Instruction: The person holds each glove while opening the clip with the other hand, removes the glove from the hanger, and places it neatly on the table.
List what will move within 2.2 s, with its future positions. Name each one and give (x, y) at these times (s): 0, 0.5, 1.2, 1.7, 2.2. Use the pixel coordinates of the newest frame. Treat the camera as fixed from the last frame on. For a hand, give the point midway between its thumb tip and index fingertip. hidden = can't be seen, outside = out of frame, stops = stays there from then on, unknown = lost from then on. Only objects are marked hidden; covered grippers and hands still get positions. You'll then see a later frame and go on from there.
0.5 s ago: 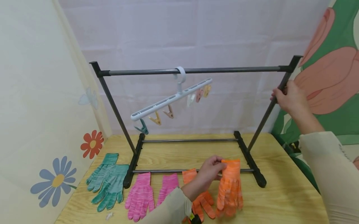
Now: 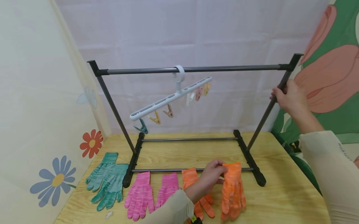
orange knit glove: (233, 192) (234, 195) (231, 199) stops
left hand: (231, 168) (230, 172) (224, 178) (223, 175) (224, 180)

